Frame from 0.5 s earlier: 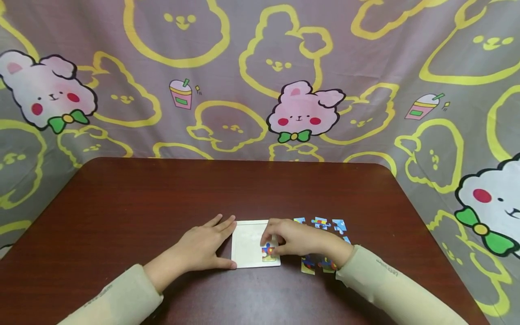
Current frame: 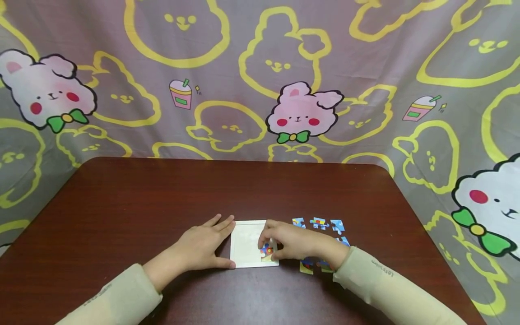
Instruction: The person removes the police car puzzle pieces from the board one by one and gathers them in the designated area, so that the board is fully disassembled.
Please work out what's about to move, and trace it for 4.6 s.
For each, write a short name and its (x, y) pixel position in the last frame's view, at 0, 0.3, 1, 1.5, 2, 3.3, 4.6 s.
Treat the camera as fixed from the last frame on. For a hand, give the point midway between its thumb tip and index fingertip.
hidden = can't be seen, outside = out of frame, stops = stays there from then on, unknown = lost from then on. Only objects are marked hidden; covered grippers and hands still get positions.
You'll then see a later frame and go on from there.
blue and yellow corner puzzle piece: (267, 253) (267, 252) (267, 252) (268, 252) (276, 250) (324, 247) (352, 263)
right hand: (264, 256) (264, 256) (264, 255) (265, 252) (274, 250) (321, 245) (350, 259)

